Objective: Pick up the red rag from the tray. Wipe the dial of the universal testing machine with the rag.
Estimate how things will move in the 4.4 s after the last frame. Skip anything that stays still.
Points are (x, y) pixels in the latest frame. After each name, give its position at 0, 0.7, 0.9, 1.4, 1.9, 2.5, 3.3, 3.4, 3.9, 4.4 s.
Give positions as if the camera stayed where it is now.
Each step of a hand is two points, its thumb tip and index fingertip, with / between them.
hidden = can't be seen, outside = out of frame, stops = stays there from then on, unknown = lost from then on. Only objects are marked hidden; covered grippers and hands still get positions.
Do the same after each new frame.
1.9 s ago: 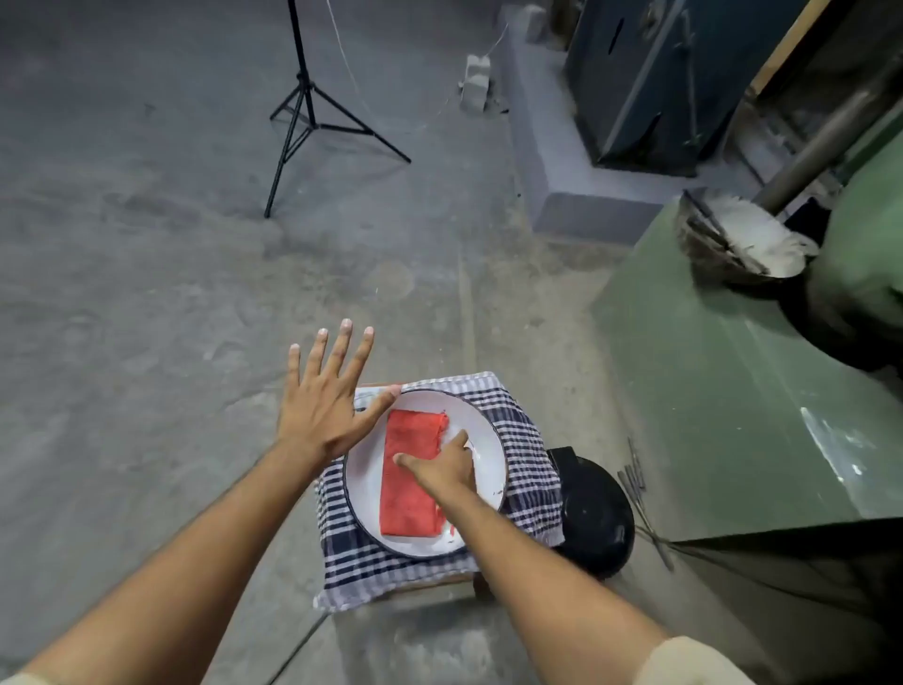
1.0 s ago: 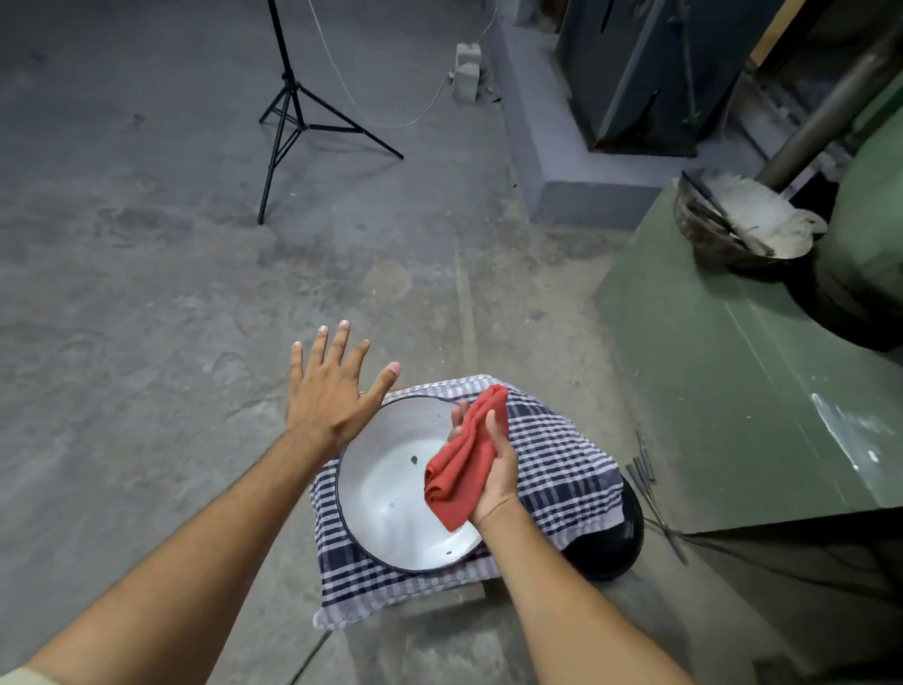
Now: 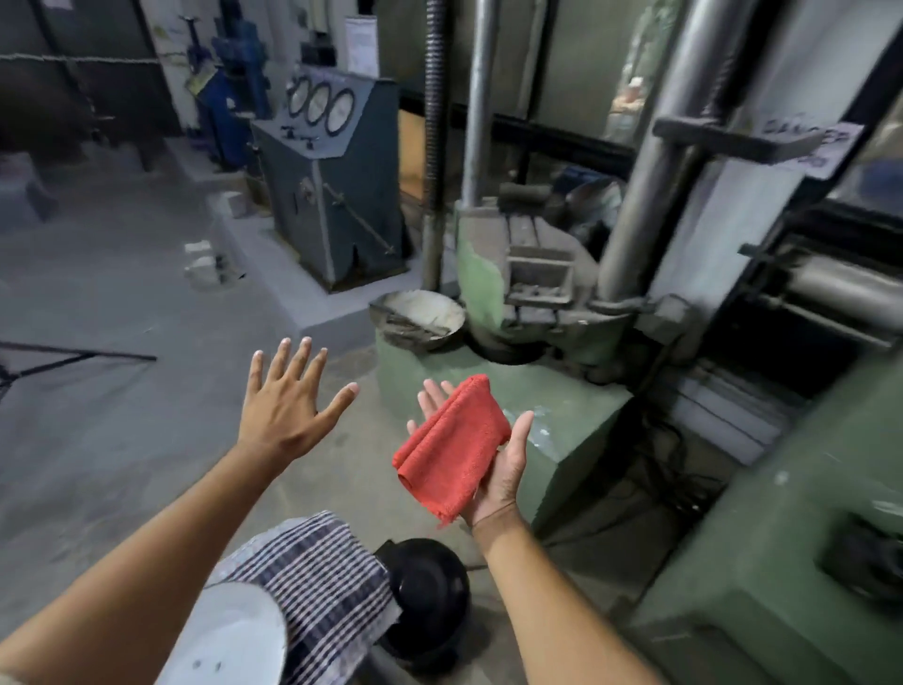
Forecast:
red rag: (451, 448) outside outside outside outside outside outside outside outside outside
left hand: (361, 382)/(327, 346) outside outside outside outside outside outside outside outside outside
right hand: (527, 404)/(444, 391) outside outside outside outside outside outside outside outside outside

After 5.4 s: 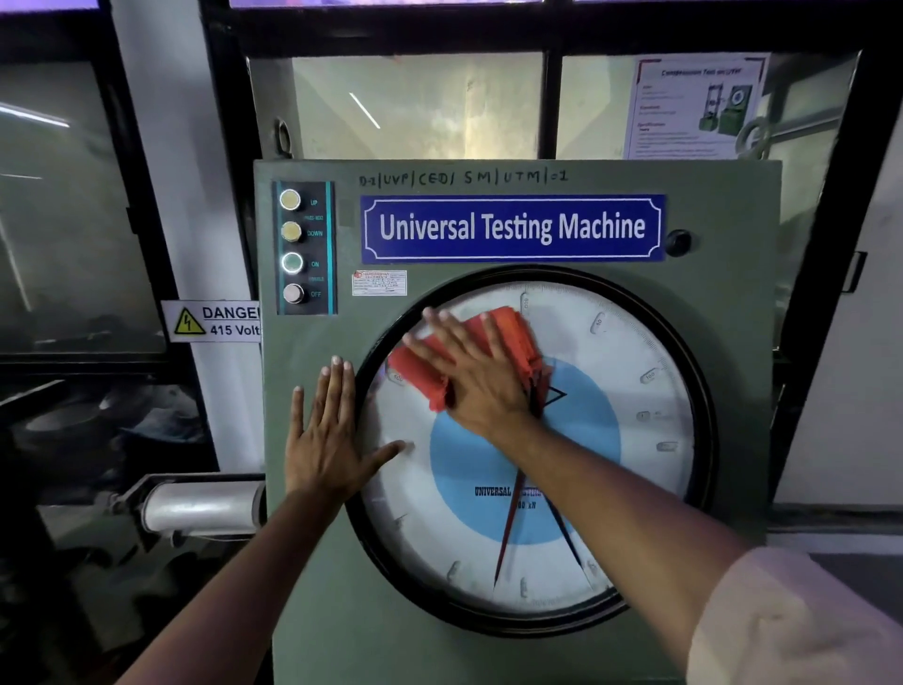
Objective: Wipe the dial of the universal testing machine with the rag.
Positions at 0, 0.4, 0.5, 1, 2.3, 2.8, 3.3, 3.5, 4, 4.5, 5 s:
red rag: (467, 356) (468, 348) (467, 361) (572, 344) (568, 339) (649, 409) (642, 368) (618, 398) (630, 401) (602, 354) (604, 361)
left hand: (405, 438)/(341, 364) (404, 438)/(340, 362) (404, 437)/(341, 361) (457, 412)/(408, 336) (493, 373)/(450, 299) (494, 375)/(451, 299) (494, 375)/(451, 298) (494, 374)/(452, 298) (494, 374)/(451, 298) (493, 374)/(452, 300) (487, 382)/(449, 307)
right hand: (426, 391)/(418, 325) (426, 385)/(418, 319) (415, 392)/(415, 322) (521, 351)/(547, 294) (520, 353)/(540, 289) (601, 378)/(647, 344) (596, 360)/(628, 314) (573, 394)/(604, 343) (585, 381)/(619, 336) (557, 356)/(583, 302) (551, 358)/(588, 309)

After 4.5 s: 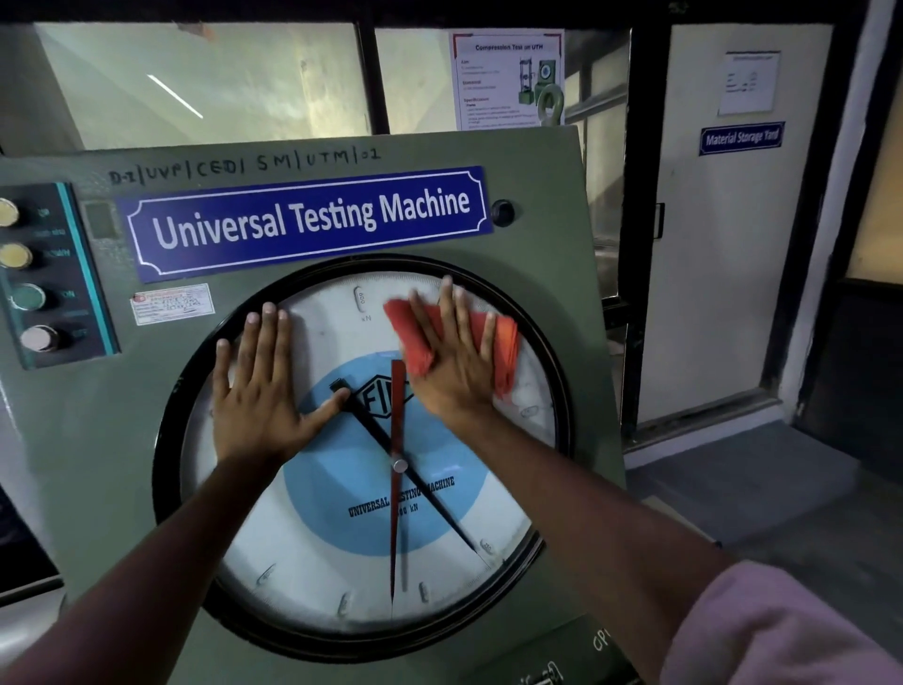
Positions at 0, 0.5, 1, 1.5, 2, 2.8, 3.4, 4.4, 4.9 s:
red rag: (451, 340) (455, 347) (416, 367) (401, 322) (504, 386) (520, 383) (388, 289) (510, 328) (469, 273)
left hand: (341, 387)/(272, 313) (336, 396)/(270, 322) (291, 379)/(258, 328) (303, 383)/(254, 329) (315, 389)/(256, 328) (321, 393)/(258, 330) (295, 417)/(217, 363) (296, 427)/(216, 374) (301, 344)/(214, 260)
right hand: (407, 352)/(422, 290) (403, 355)/(429, 297) (358, 383)/(375, 321) (348, 351)/(350, 283) (462, 367)/(497, 330) (484, 357)/(524, 327) (333, 302)/(347, 229) (467, 322)/(497, 273) (447, 255)/(472, 186)

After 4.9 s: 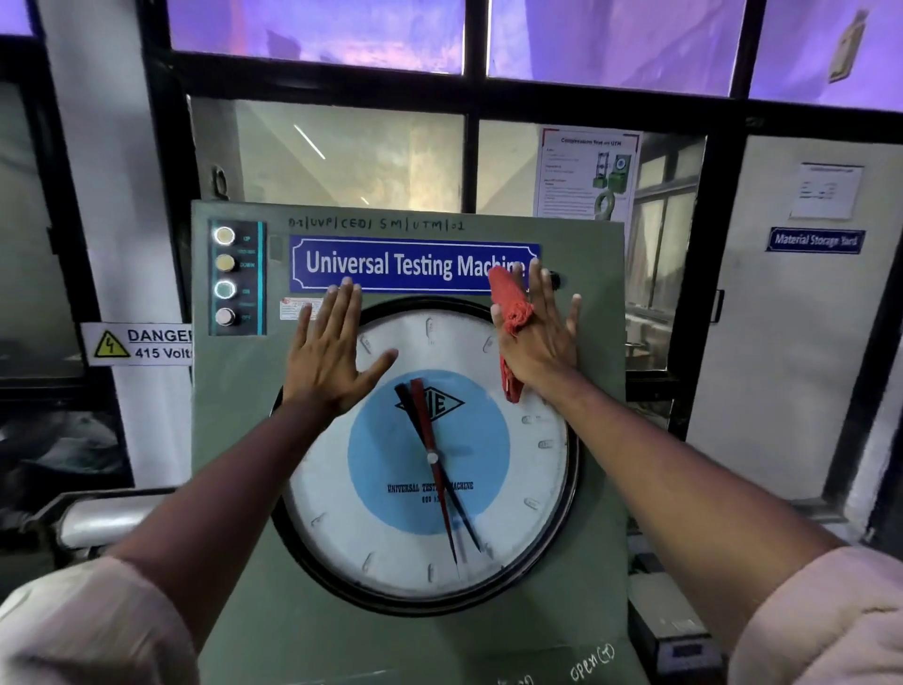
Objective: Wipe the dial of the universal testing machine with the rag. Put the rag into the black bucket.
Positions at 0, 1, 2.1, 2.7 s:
red rag: (511, 322) outside hidden hidden
left hand: (391, 348)/(350, 287) outside unknown
right hand: (497, 308)/(523, 264) outside unknown

